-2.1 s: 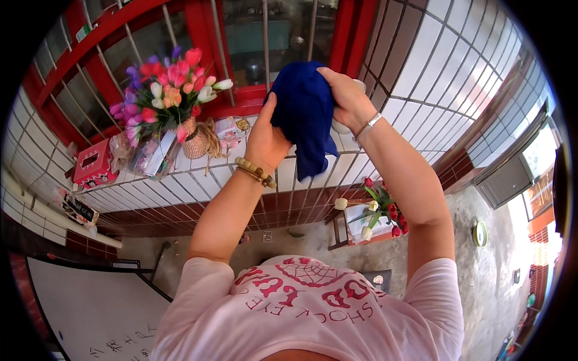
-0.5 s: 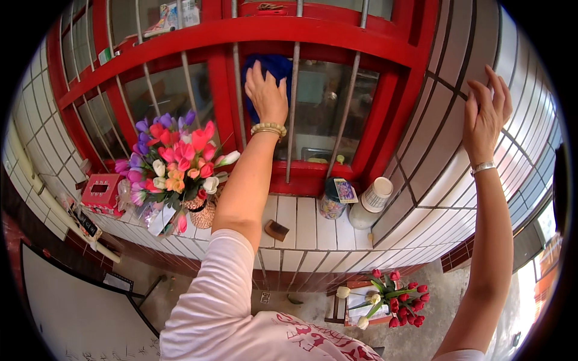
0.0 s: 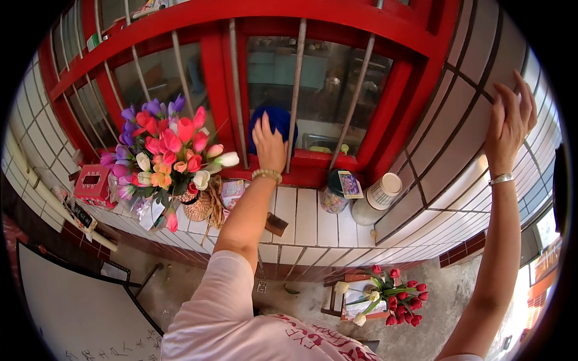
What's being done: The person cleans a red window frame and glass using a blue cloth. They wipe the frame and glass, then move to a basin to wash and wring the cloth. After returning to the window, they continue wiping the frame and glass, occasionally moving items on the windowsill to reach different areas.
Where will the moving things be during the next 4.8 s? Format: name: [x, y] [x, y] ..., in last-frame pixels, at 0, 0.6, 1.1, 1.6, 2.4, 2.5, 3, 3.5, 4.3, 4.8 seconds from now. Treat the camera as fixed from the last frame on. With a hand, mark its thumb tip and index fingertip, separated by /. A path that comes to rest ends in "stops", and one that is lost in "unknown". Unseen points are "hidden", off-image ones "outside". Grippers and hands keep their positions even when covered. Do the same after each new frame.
blue cloth: [273, 125] [272, 61] [273, 117] [272, 141] [284, 75] [280, 96] [306, 131] [302, 65] [308, 138] [349, 80]
left hand: [285, 139]/[277, 125] [288, 72]/[275, 63] [282, 132]/[274, 115] [275, 147]/[269, 134] [295, 83]/[279, 78] [287, 109]/[276, 96] [318, 142]/[294, 120] [329, 66]/[290, 61] [319, 153]/[311, 145] [357, 95]/[359, 79]

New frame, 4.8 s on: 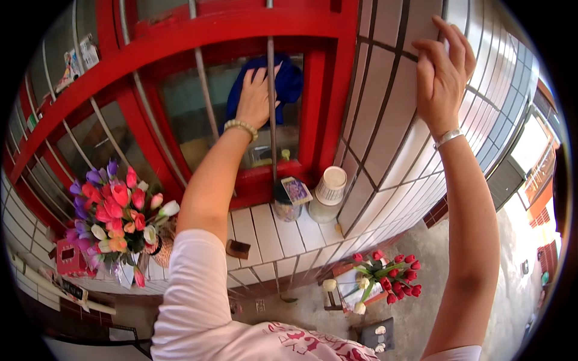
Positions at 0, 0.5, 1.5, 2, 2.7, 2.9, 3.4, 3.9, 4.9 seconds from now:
blue cloth: [266, 87] [269, 149] [248, 149] [276, 84] [271, 151] [270, 151] [273, 87] [270, 153] [271, 153]
left hand: [279, 99]/[276, 82] [278, 157]/[287, 149] [252, 159]/[252, 148] [279, 100]/[290, 73] [276, 160]/[288, 156] [272, 157]/[285, 153] [279, 104]/[284, 78] [273, 161]/[282, 157] [268, 164]/[282, 159]

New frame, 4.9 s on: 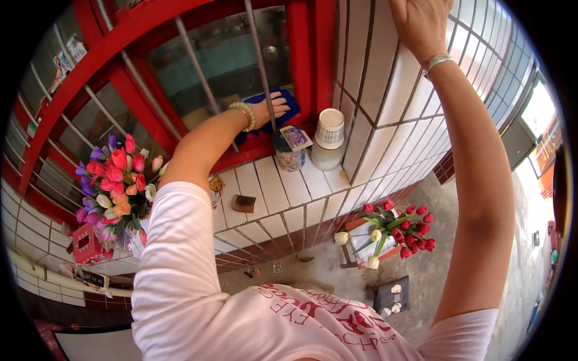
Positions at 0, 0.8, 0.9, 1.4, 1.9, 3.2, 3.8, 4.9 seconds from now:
blue cloth: [269, 109] [253, 121] [243, 124] [280, 95] [268, 47] [236, 63] [256, 221] [284, 273]
left hand: [267, 120]/[281, 114] [252, 129]/[260, 125] [248, 130]/[251, 126] [292, 111]/[294, 110] [285, 59]/[286, 54] [222, 29]/[217, 14] [200, 217]/[250, 195] [286, 256]/[298, 267]
right hand: outside outside outside outside outside outside [370, 153]/[375, 138] [363, 337]/[364, 338]

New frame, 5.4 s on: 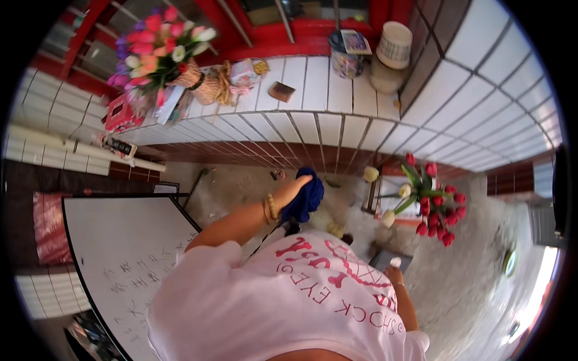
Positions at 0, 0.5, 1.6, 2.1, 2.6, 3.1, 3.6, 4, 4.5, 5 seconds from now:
blue cloth: [305, 195] [325, 199] [324, 182] [319, 196] [324, 202] [356, 220] [404, 242] [469, 278] [499, 276] [511, 285]
left hand: [308, 178]/[314, 193] [323, 184]/[326, 200] [340, 201]/[349, 206] [331, 199]/[355, 204] [357, 200]/[367, 211] [395, 233]/[397, 237] [445, 278]/[452, 267] [496, 309]/[501, 303] [528, 280]/[529, 279] [529, 264]/[525, 271]
right hand: [388, 266]/[387, 265] [399, 274]/[399, 273] [353, 214]/[351, 213] [399, 261]/[399, 261] [402, 299]/[401, 299] [412, 310]/[411, 310] [441, 315]/[440, 313] [491, 310]/[486, 301] [525, 304]/[524, 302] unknown

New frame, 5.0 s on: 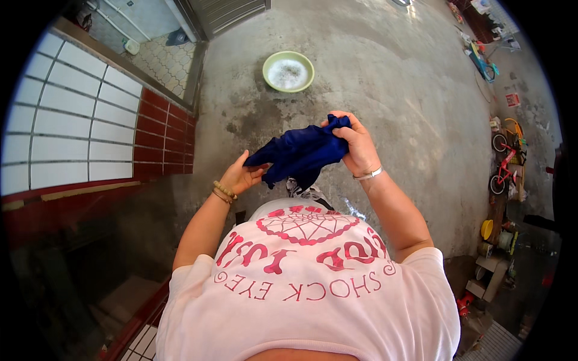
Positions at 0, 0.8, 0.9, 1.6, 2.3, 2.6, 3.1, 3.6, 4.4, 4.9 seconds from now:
blue cloth: [301, 153] [285, 72] [285, 72] [285, 72] hidden hidden hidden hidden hidden hidden
left hand: [246, 150]/[263, 157] [220, 114]/[223, 119] [219, 114]/[223, 119] [280, 94]/[280, 96] [284, 19]/[288, 25] outside outside outside outside outside
right hand: [336, 126]/[332, 111] [330, 56]/[328, 52] [333, 59]/[330, 56] [380, 73]/[378, 72] [368, 14]/[371, 17] outside/[366, 2] outside outside outside unknown

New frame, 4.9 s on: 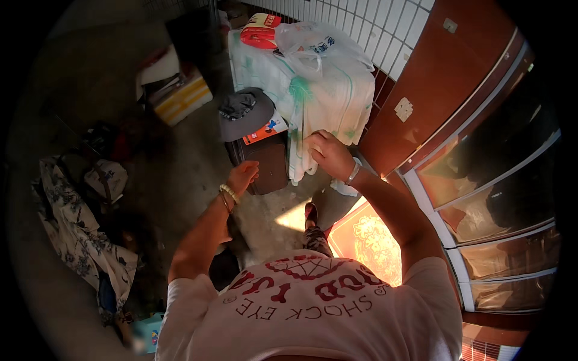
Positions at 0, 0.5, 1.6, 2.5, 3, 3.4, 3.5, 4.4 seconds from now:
black smartphone: hidden [279, 51] [294, 48] [294, 49] [286, 46] [280, 46] [280, 45] [286, 49]
translucent plastic bag with blue print: [316, 49] [316, 40] [332, 42] stops
left hand: [255, 167]/[257, 164] [264, 75]/[261, 69] [295, 59]/[283, 51] [292, 64]/[282, 48] [284, 63]/[276, 45] [278, 64]/[270, 45] [278, 64]/[271, 44] [286, 64]/[272, 49]
right hand: [312, 151]/[309, 142] [292, 74]/[292, 68] [319, 76]/[320, 74] [319, 73]/[319, 71] stops

